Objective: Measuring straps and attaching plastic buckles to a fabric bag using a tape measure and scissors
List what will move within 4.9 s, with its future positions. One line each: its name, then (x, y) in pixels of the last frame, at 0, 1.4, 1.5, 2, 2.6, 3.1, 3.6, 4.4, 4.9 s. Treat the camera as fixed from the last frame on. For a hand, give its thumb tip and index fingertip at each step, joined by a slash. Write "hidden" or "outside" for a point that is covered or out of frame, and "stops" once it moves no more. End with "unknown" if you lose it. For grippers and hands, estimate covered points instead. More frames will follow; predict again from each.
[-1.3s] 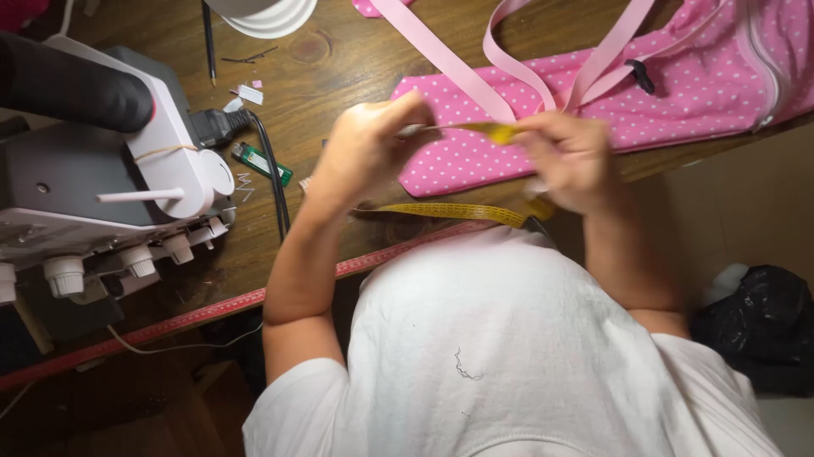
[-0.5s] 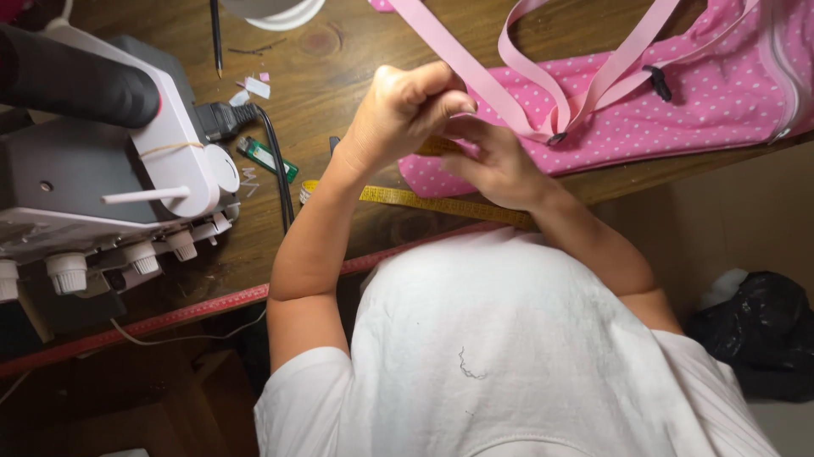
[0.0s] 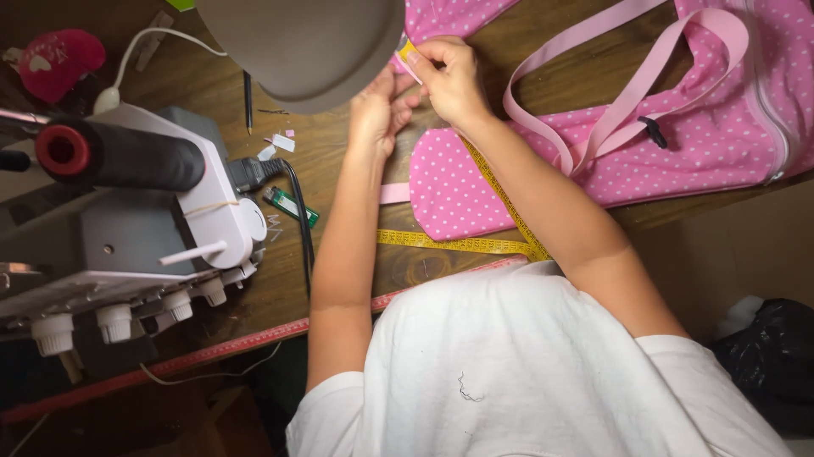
yellow tape measure: (509, 209) (485, 191) (484, 186) (474, 239) (505, 193) (503, 124) (539, 125) (569, 135) (583, 115)
pink strap with black buckle: (547, 132) (543, 126) (541, 124) (542, 125) (541, 125) (547, 120) (507, 87) (536, 95) (557, 68)
left hand: (392, 69)/(403, 66) (423, 54)/(425, 35) (421, 51)/(426, 33) (412, 50)/(412, 36) (396, 40)/(399, 31) (393, 34)/(392, 20) (519, 113)/(519, 129) (511, 82)/(523, 78) (510, 59)/(519, 53)
right hand: (407, 55)/(409, 62) (433, 61)/(435, 58) (430, 57)/(436, 50) (424, 59)/(422, 50) (435, 106)/(436, 100) (544, 167)/(546, 147) (518, 135)/(538, 115) (562, 151)/(588, 102) (609, 150)/(600, 98)

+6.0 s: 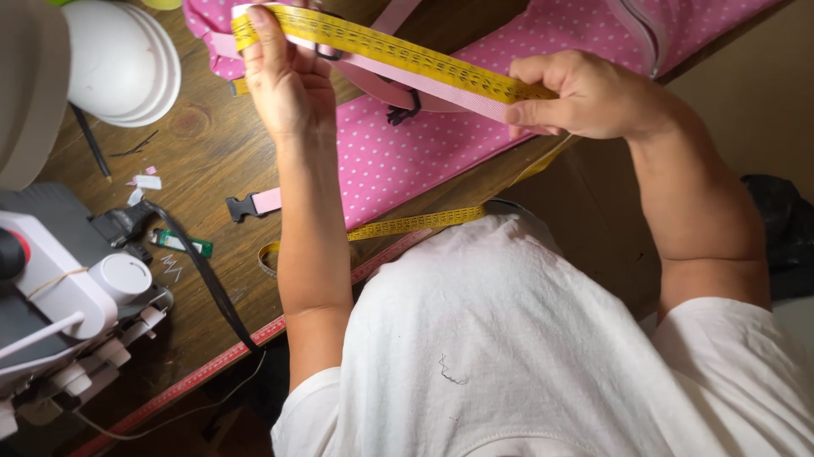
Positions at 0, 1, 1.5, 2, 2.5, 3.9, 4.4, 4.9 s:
yellow tape measure: (426, 63) (469, 57) (470, 85) (365, 95) (345, 121) (362, 115) (354, 126) (337, 152)
pink strap with black buckle: (420, 84) (519, 41) (418, 86) (371, 127) (351, 141) (361, 154) (367, 154) (339, 107)
left hand: (256, 16)/(269, 14) (212, 38)/(225, 28) (389, 101)/(364, 41) (310, 118)/(307, 135) (235, 186)/(226, 208) (352, 142)/(350, 150) (338, 162)/(343, 154) (330, 162)/(332, 159)
right hand: (506, 117)/(520, 120) (671, 74)/(647, 59) (481, 88)/(469, 79) (408, 85)/(377, 89) (424, 87)/(407, 82) (374, 132)/(339, 104) (368, 123)/(360, 108) (347, 153)/(333, 144)

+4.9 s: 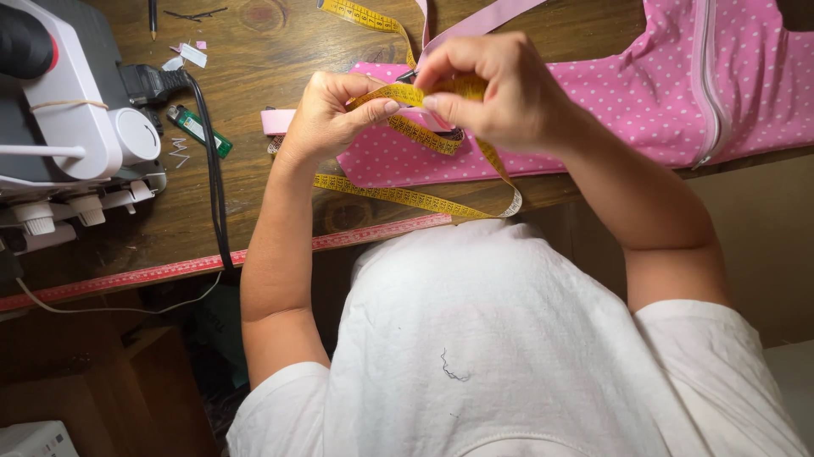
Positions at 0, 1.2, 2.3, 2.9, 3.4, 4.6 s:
yellow tape measure: (413, 98) (407, 189) (397, 202) (372, 172) (363, 139) (374, 123)
pink strap with black buckle: (430, 57) (366, 130) (407, 117) (421, 101) (414, 83) (392, 81)
left hand: (397, 107)/(398, 106) (332, 199)/(342, 201) (337, 189)/(338, 182) (352, 153)/(336, 165) (353, 151)/(324, 163) (315, 143)/(303, 152)
right hand: (430, 100)/(423, 85) (411, 105)/(390, 100) unknown

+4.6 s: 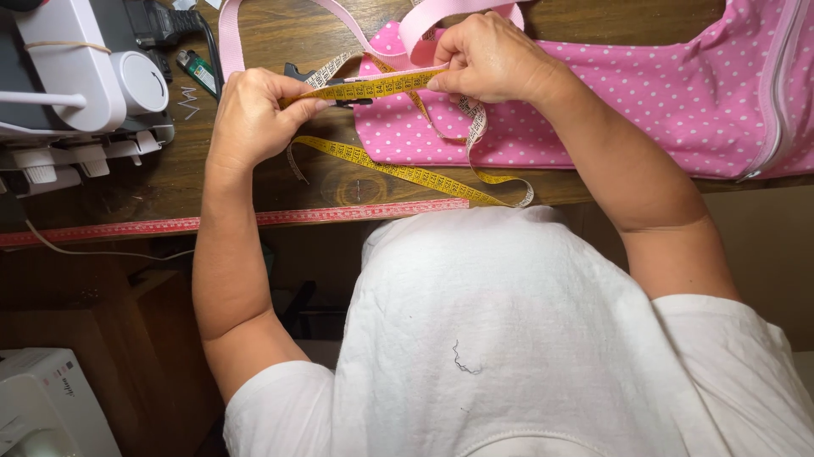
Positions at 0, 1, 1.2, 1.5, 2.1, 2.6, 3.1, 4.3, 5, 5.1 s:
yellow tape measure: (394, 85) (423, 93) (426, 91) (415, 176) (550, 68) (547, 45) stops
pink strap with black buckle: (420, 38) (423, 20) (420, 20) (444, 73) (432, 55) (434, 27) (422, 13) (457, 33) (444, 36) (439, 36)
left hand: (328, 101)/(314, 110) (414, 67)/(415, 79) (414, 74)/(412, 80) (416, 80)/(414, 86) (444, 102)/(438, 104) (439, 64)/(435, 68) (454, 54)/(455, 59) (414, 26)/outside (403, 31)/(401, 43) (395, 34)/(399, 45)
right hand: (432, 85)/(445, 83) (439, 85)/(447, 81) (442, 88)/(446, 64) (461, 182)/(472, 179) (559, 53)/(568, 6) (483, 8)/(439, 14) (429, 7)/outside (471, 34)/(476, 33) (464, 28)/(477, 32) (461, 30)/(475, 29)

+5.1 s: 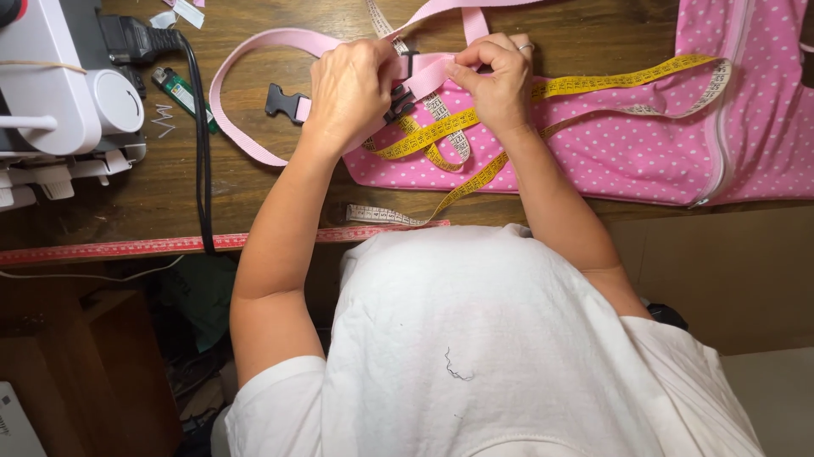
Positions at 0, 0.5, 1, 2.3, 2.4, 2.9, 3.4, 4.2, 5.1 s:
pink strap with black buckle: (426, 71) (427, 74) (427, 79) (424, 83) (425, 83) (426, 80) (425, 82) (395, 77) (453, 73)
left hand: (385, 68)/(387, 78) (398, 67)/(384, 79) (396, 74)/(383, 83) (387, 83)/(383, 91) (386, 83)/(384, 88) (402, 67)/(389, 75) (399, 67)/(385, 75) (353, 73)/(324, 78) (420, 67)/(439, 52)
right hand: (446, 65)/(459, 65) (445, 71)/(457, 66) (447, 78)/(457, 70) (450, 77)/(454, 70) (450, 76)/(455, 71) (443, 71)/(442, 70) (440, 70)/(439, 75) (457, 69)/(460, 75) (428, 109)/(442, 106)

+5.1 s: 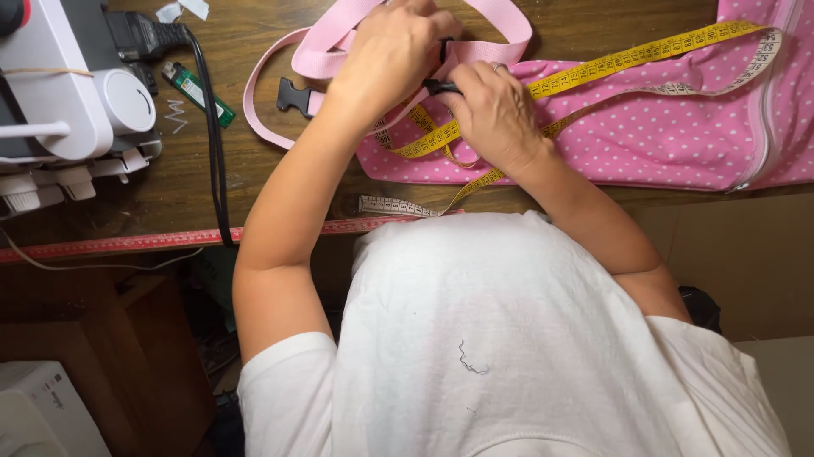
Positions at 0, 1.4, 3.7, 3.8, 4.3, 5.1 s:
pink strap with black buckle: (468, 53) (442, 31) (429, 59) (432, 51) (438, 50) (412, 35)
metal scissors: hidden hidden outside outside (508, 124) (484, 113)
left hand: (432, 48)/(453, 31) (441, 56)/(447, 68) (398, 71)/(409, 64) (412, 59)/(406, 63) (423, 63)/(421, 80) (399, 53)/(400, 64)
right hand: (442, 93)/(456, 89) (430, 92)/(453, 65) outside outside (534, 167)/(508, 167) (514, 149)/(497, 162)

